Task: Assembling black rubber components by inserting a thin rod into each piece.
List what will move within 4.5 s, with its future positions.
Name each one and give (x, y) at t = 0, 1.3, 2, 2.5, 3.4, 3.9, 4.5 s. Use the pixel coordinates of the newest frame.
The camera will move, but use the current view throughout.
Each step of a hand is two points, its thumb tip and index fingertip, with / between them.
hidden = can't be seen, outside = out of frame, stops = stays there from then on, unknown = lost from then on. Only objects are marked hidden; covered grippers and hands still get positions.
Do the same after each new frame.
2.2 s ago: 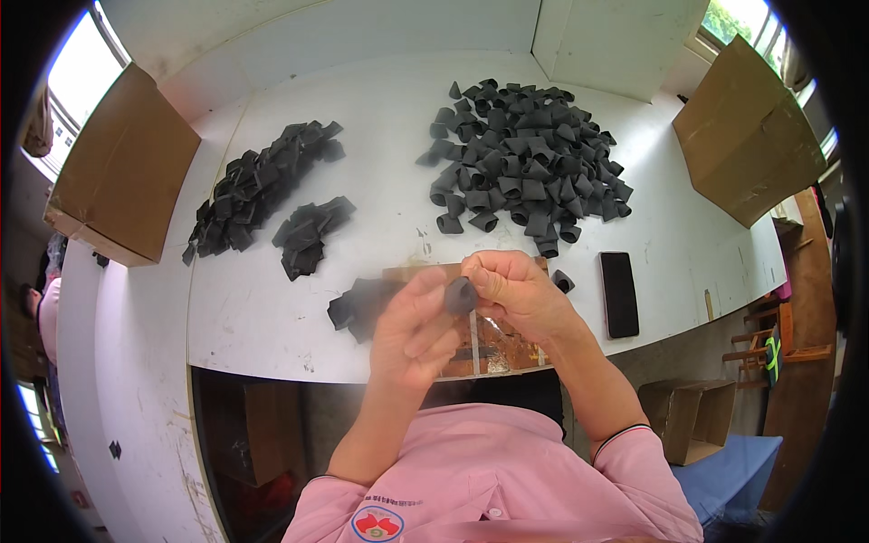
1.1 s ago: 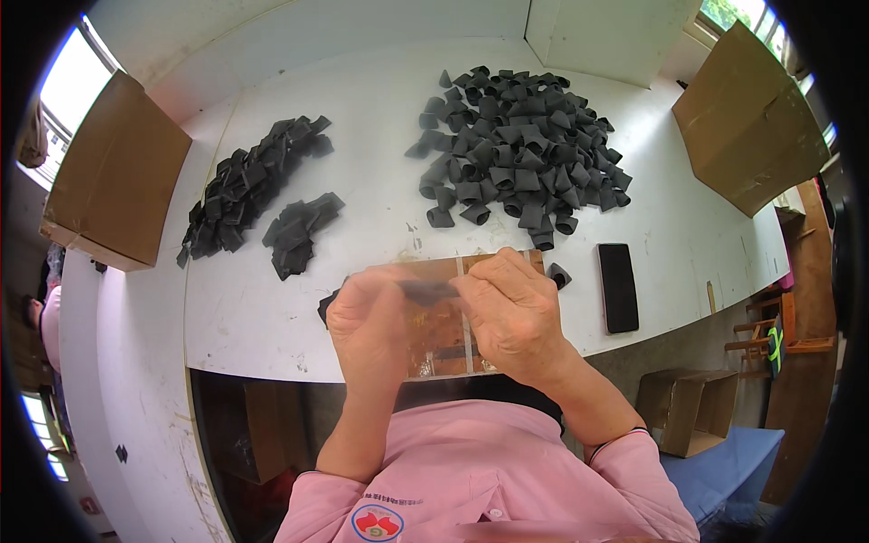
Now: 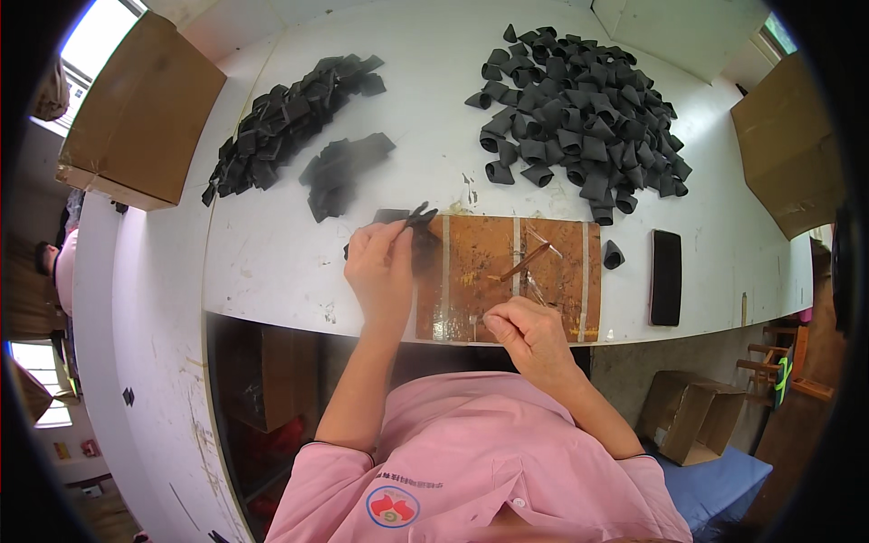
black rubber sleeve piece: (420, 217) (441, 318) (467, 297) (499, 317) (540, 264) (505, 261) hidden
left hand: (408, 237)/(403, 228) (428, 303)/(429, 299) (453, 310)/(452, 307) (481, 311)/(485, 299) (524, 260)/(531, 233) (469, 252)/(476, 251) (377, 228)/(365, 221)
right hand: (496, 322)/(495, 320) (454, 301)/(445, 291) (483, 314)/(483, 306) (517, 311)/(517, 325) (522, 287)/(556, 236) (531, 269)/(539, 257) (530, 287)/(520, 294)

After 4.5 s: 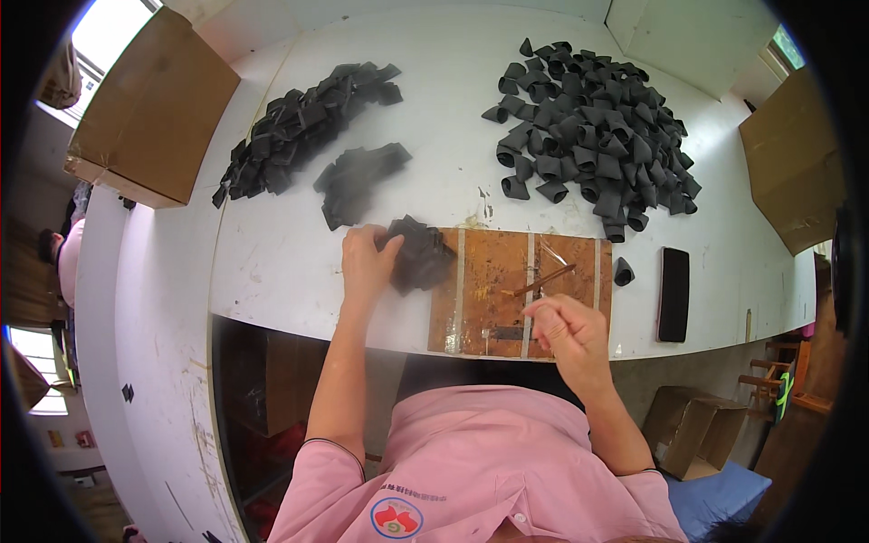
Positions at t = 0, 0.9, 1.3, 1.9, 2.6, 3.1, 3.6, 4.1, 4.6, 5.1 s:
black rubber sleeve piece: (387, 242) (519, 332) (513, 323) (509, 325) (519, 275) (518, 278) (502, 277) (505, 281) (498, 281) (521, 282)
left hand: (392, 240)/(380, 232) (483, 335)/(492, 324) (505, 338)/(503, 332) (512, 332)/(512, 314) (497, 270)/(506, 255) (525, 266)/(529, 257) (486, 257)/(500, 262) (491, 269)/(496, 275) (488, 269)/(495, 273) (534, 286)/(533, 268)
right hand: (546, 306)/(535, 312) (529, 322)/(512, 324) (528, 325)/(531, 315) (536, 326)/(537, 315) (550, 256)/(543, 283) (530, 305)/(565, 266) (548, 301)/(557, 283) (538, 288)/(543, 272) (544, 283)/(552, 263) (544, 290)/(557, 275)

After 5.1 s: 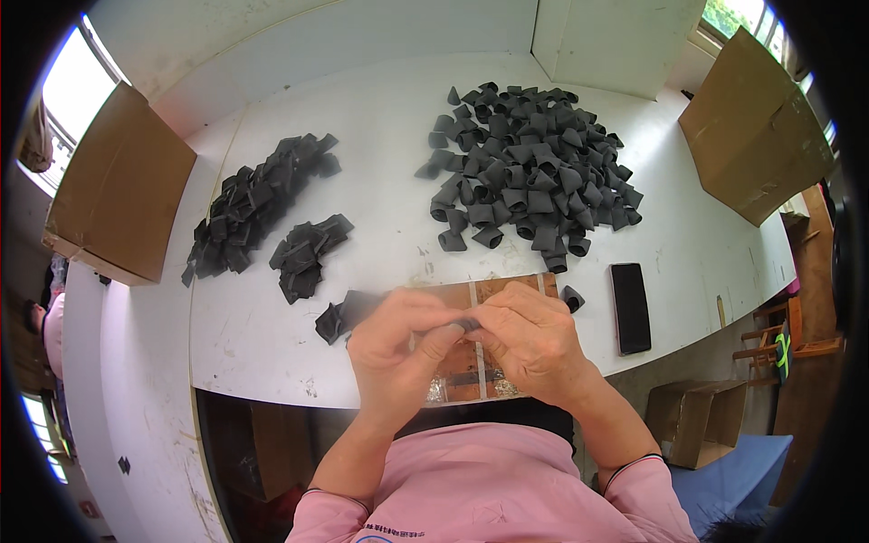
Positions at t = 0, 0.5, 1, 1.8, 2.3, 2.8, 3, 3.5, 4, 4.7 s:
black rubber sleeve piece: (466, 326) (594, 149) (616, 253) stops
black rubber sleeve piece: hidden hidden (360, 298) (418, 352) (439, 353) (458, 360) (464, 353) (473, 368) (467, 326) (480, 322)
left hand: (460, 332)/(456, 317) (358, 307)/(350, 295) (352, 290)/(349, 286) (404, 339)/(410, 340) (435, 370)/(432, 372) (452, 381)/(448, 378) (449, 366)/(441, 360) (447, 360)/(447, 351) (432, 320)/(441, 295) (466, 327)/(463, 301)
right hand: (473, 334)/(481, 319) (561, 223)/(538, 237) (470, 372)/(468, 379) (418, 377)/(429, 365) (450, 380)/(458, 378) (464, 383)/(467, 372) (479, 364)/(479, 359) (494, 360)/(482, 367) (470, 292)/(477, 319) (476, 327)/(491, 304)

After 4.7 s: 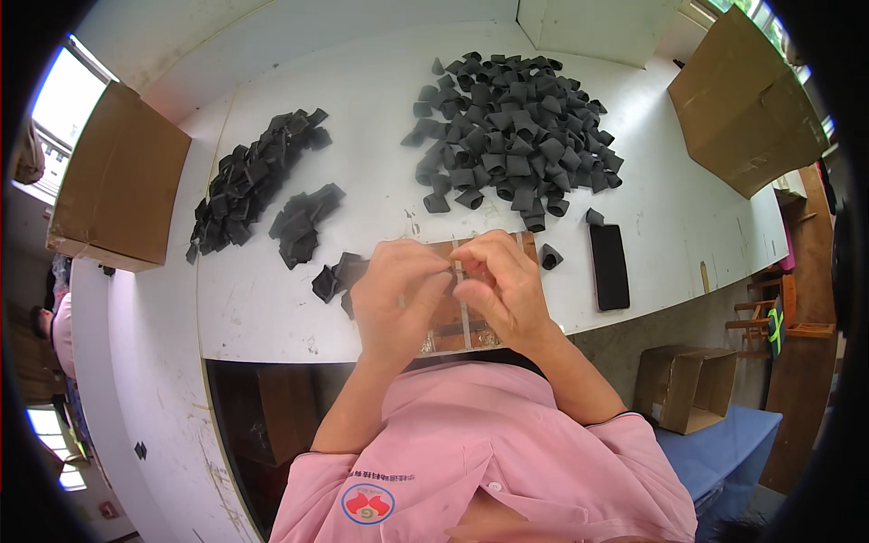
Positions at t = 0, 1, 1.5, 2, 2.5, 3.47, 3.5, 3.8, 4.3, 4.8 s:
black rubber sleeve piece: (452, 276) (520, 173) hidden hidden hidden hidden hidden hidden hidden hidden
black rubber sleeve piece: hidden hidden (323, 279) (379, 289) (381, 292) (436, 312) (438, 310) (437, 281) (446, 287) (430, 287)
left hand: (441, 280)/(435, 258) (370, 268)/(366, 262) (318, 282)/(317, 283) (362, 295)/(362, 285) (372, 297)/(372, 296) (426, 314)/(422, 293) (424, 309)/(419, 289) (410, 279)/(422, 264) (429, 283)/(429, 271) (402, 286)/(408, 286)
right hand: (448, 280)/(461, 260) (520, 197)/(511, 196) (422, 325)/(427, 316) (394, 303)/(398, 294) (399, 309)/(400, 295) (449, 305)/(452, 323) (448, 300)/(451, 320) (450, 256)/(453, 282) (437, 306)/(452, 269) (446, 291)/(455, 281)

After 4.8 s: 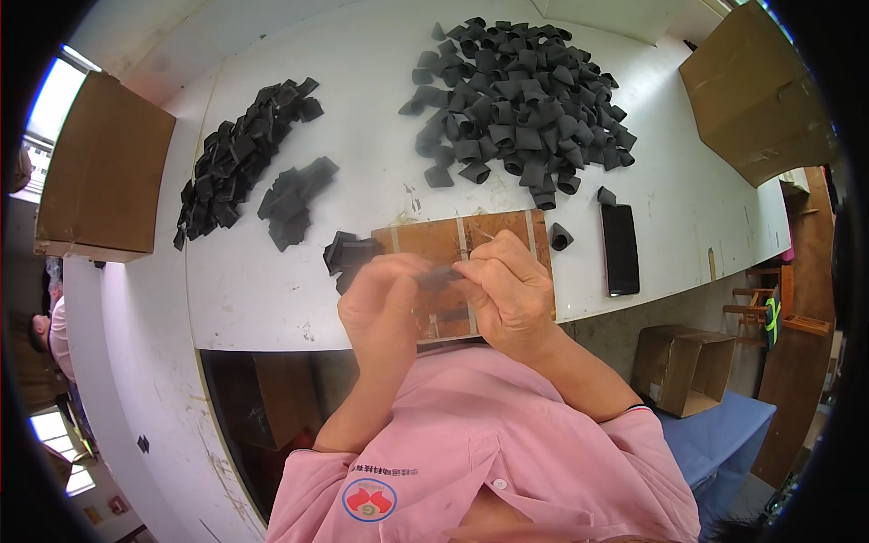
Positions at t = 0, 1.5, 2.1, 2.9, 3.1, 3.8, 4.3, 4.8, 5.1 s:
black rubber sleeve piece: hidden (388, 286) (392, 279) (417, 308) (418, 289) (458, 306) (446, 259) (467, 268) (465, 264)
left hand: (405, 277)/(412, 276) (374, 292)/(376, 285) (382, 294)/(381, 291) (405, 304)/(406, 304) (406, 306)/(408, 304) (449, 312)/(443, 286) (407, 259)/(422, 236) (441, 264)/(443, 240) (453, 263)/(459, 249)
right hand: (455, 281)/(466, 271) (408, 304)/(406, 294) (398, 314)/(404, 295) (429, 300)/(431, 295) (427, 309)/(430, 303) (473, 303)/(470, 302) (458, 233)/(463, 268) (463, 273)/(480, 252) (457, 273)/(466, 261)

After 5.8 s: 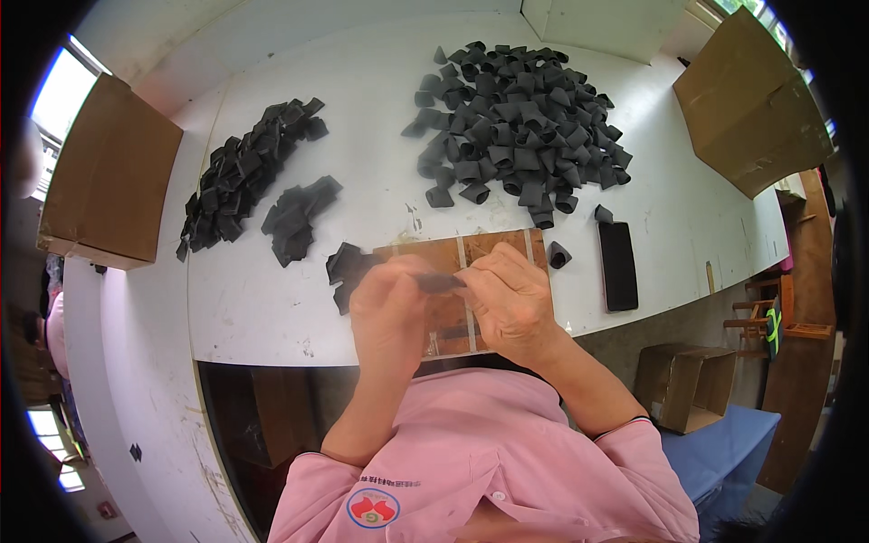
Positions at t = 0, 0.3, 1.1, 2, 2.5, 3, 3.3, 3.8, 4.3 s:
black rubber sleeve piece: (437, 282) (447, 275) (456, 272) hidden hidden hidden hidden hidden hidden
black rubber sleeve piece: hidden hidden hidden (402, 308) (414, 314) (415, 314) (408, 309) (423, 311) (430, 312)
left hand: (398, 280)/(411, 276) (435, 281)/(434, 265) (443, 284)/(446, 293) (394, 320)/(391, 315) (388, 320)/(396, 310) (405, 334)/(397, 330) (419, 334)/(411, 330) (423, 328)/(418, 324) (426, 327)/(422, 323)
right hand: (461, 287)/(464, 278) (461, 288)/(473, 283) (467, 281)/(475, 273) (429, 304)/(409, 322) (417, 299)/(407, 304) (409, 337)/(427, 306) (425, 327)/(424, 320) (444, 317)/(443, 317) (442, 327)/(441, 317)

